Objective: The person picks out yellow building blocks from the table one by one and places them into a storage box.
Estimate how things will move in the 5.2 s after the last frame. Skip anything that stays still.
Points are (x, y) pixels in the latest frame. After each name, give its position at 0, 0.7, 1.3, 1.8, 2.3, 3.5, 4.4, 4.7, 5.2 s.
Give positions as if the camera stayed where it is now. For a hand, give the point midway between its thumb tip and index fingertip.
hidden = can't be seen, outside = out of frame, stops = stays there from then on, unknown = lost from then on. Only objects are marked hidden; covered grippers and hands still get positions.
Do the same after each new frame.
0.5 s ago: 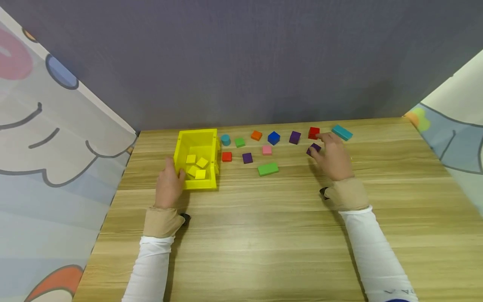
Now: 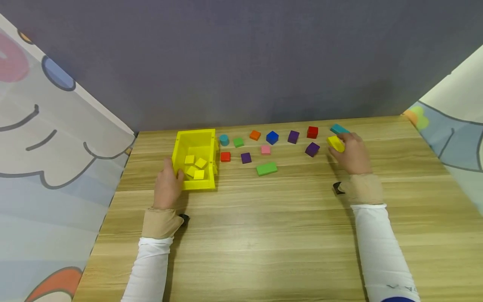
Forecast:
long yellow rectangular block: (338, 147) (338, 148) (335, 142) (321, 134) (297, 131) (252, 133) (217, 139) (207, 143) (201, 144)
right hand: (339, 142) (345, 150) (342, 145) (329, 138) (304, 134) (257, 136) (222, 142) (211, 144) (203, 143)

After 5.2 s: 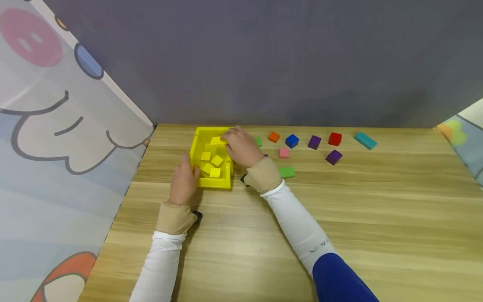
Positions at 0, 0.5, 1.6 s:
long yellow rectangular block: (220, 142) (217, 145) (212, 150)
right hand: (222, 141) (217, 141) (218, 150)

